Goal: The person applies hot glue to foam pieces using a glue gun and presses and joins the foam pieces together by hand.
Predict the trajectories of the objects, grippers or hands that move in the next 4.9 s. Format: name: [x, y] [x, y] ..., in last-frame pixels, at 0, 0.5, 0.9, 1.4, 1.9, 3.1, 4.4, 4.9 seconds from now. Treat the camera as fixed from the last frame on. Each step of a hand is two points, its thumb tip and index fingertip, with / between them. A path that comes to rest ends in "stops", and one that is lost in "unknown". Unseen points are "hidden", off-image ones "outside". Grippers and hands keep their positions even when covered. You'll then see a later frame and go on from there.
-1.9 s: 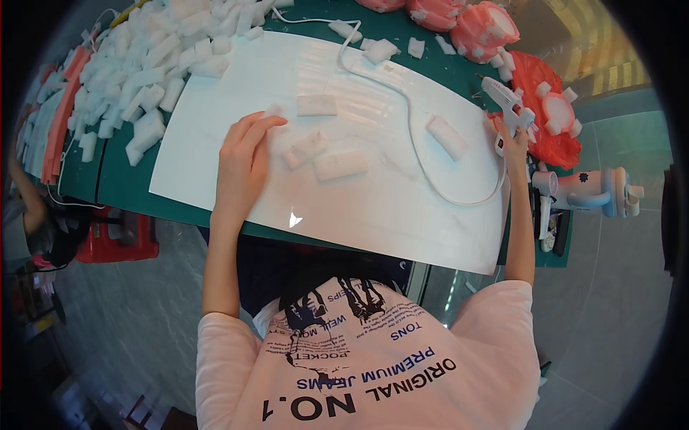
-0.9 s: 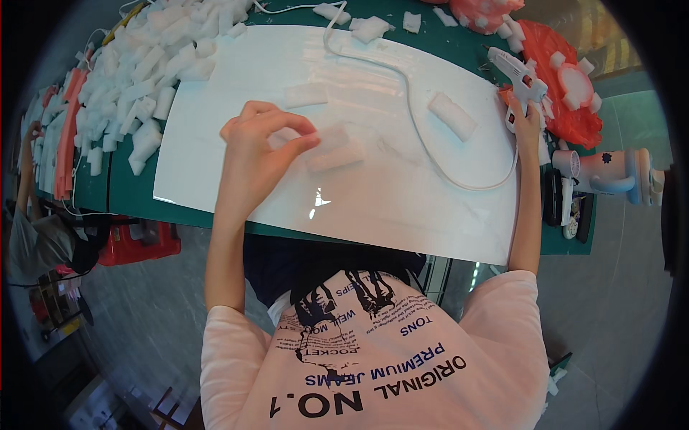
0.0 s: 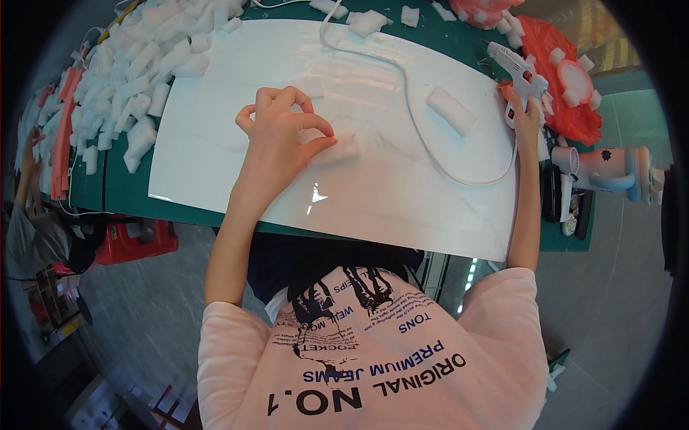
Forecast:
white hot glue gun: [522, 75] [522, 75] [523, 76] [474, 138] [403, 139] [436, 142] [444, 151] [542, 81]
white foam block: [315, 134] [322, 132] [325, 100] [329, 63] stops
left hand: [329, 144]/[322, 140] [330, 146]/[327, 130] [346, 158]/[348, 135] [315, 171]/[304, 142] [321, 167]/[311, 143] [320, 165]/[309, 147] [318, 165]/[309, 148] [296, 138]/[284, 108]
right hand: [510, 87]/[509, 88] [509, 88]/[509, 87] [511, 90]/[512, 86] [482, 184]/[475, 164] [419, 185]/[407, 165] [449, 187]/[438, 172] [457, 197]/[446, 173] [531, 107]/[532, 99]

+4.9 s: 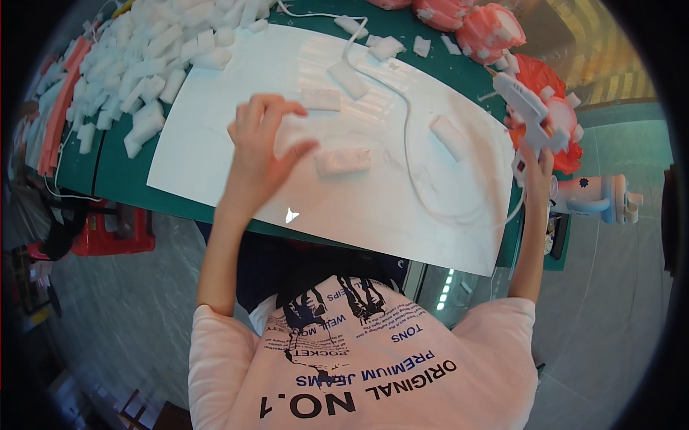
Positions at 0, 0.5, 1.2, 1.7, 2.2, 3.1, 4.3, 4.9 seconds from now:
white hot glue gun: [532, 116] [499, 91] [505, 93] stops
white foam block: [348, 80] [350, 78] [373, 114] [348, 147] [348, 153] [345, 159] stops
left hand: [311, 146]/[306, 116] [335, 81]/[351, 72] [360, 116]/[361, 104] [339, 163]/[340, 134] [334, 169]/[341, 147] [323, 182]/[337, 152] [320, 177]/[334, 161] [317, 176]/[342, 164]
right hand: [520, 139]/[520, 131] [488, 103]/[493, 103] [393, 149]/[388, 118] [367, 163]/[363, 145] [368, 168]/[363, 154] [370, 177]/[364, 158] [359, 196]/[356, 159] [454, 153]/[453, 130]

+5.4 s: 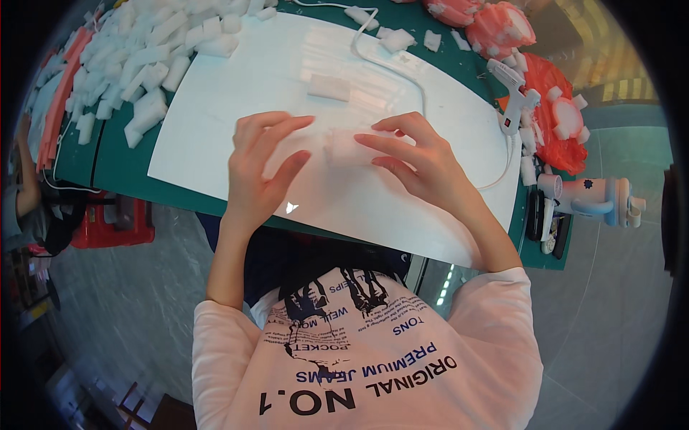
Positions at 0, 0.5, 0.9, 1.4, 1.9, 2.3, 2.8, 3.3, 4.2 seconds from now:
thick white foam block: [375, 143] [356, 146] [356, 144] [358, 147] [356, 148] [356, 145] [368, 139] [353, 149] [354, 151]
left hand: [310, 156]/[308, 123] [338, 160]/[343, 144] [337, 160]/[344, 147] [340, 171]/[347, 157] [338, 173]/[345, 157] [335, 164]/[344, 149] [334, 168]/[325, 125] [333, 166]/[335, 141] [332, 166]/[333, 151]
right hand: [378, 162]/[359, 141] [371, 159]/[360, 152] [366, 159]/[365, 155] [366, 166]/[367, 165] [372, 168]/[363, 161] [373, 163]/[362, 155] [385, 149]/[375, 126] [383, 168]/[353, 151] [380, 166]/[354, 156]

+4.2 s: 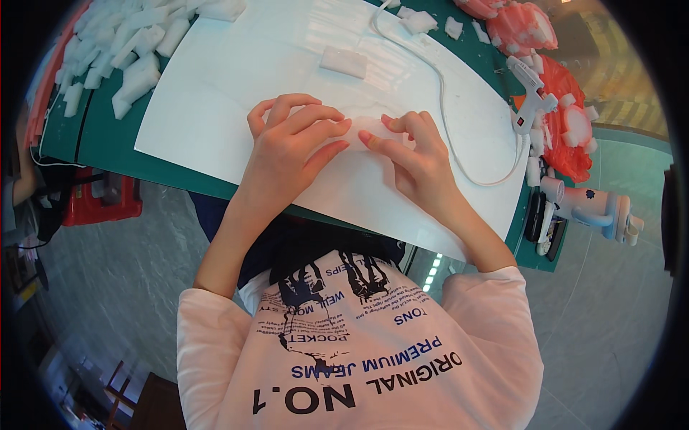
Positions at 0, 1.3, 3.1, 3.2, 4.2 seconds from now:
left hand: [339, 146]/[342, 131] [341, 148]/[340, 105] [340, 145]/[346, 120] [341, 142]/[345, 119] [340, 154]/[349, 129]
right hand: [389, 151]/[365, 138] [397, 143]/[380, 119] [381, 147]/[370, 130] [381, 145]/[369, 126] [386, 148]/[377, 138]

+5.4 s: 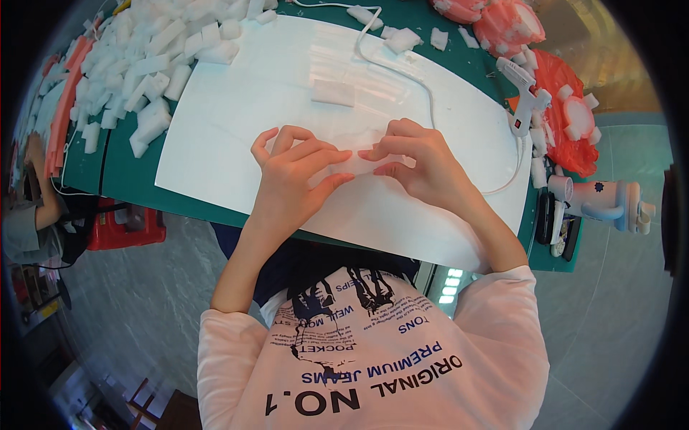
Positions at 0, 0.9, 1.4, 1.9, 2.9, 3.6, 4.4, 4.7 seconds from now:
white foam block: [334, 92] [334, 92] [334, 92] [334, 92] [334, 92] [358, 52] [332, 85] [328, 85]
thick white foam block: [362, 163] [361, 149] [357, 142] [359, 157] [357, 161] [360, 158] stops
left hand: [347, 180]/[347, 158] [347, 162]/[346, 139] [343, 159]/[342, 138] [344, 174]/[349, 153] [345, 176]/[342, 159] [352, 64]/[363, 41] [329, 96]/[331, 81] [329, 93]/[331, 80]
right hand: [383, 170]/[368, 160] [381, 157]/[371, 142] [377, 147]/[372, 140] [375, 166]/[364, 159] [379, 170]/[373, 163] [376, 167]/[368, 156] [382, 157]/[373, 143] [378, 164]/[368, 155]

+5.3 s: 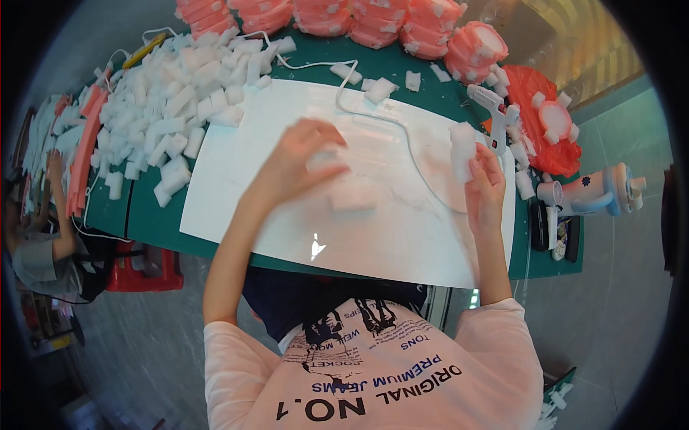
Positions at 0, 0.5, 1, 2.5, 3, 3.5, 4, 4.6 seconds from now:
white foam block: [324, 158] [365, 156] stops
white foam block: [352, 196] [354, 201] [353, 199] [179, 175] [100, 219] [141, 183] [143, 184] [148, 185]
white foam block: [353, 204] [355, 208] [355, 206] [184, 183] [103, 223] [144, 187] stops
thick white foam block: [463, 152] [448, 175] hidden [441, 174] [438, 178] [438, 178] [437, 173] [412, 187]
left hand: [336, 169]/[337, 154] [348, 225]/[353, 200] [349, 224]/[354, 199] [185, 189]/[179, 172] [107, 219]/[96, 212] [146, 198]/[140, 178] [158, 166]/[154, 144] [353, 164]/[373, 148]
right hand: [468, 160]/[466, 141] [462, 182]/[455, 161] unknown

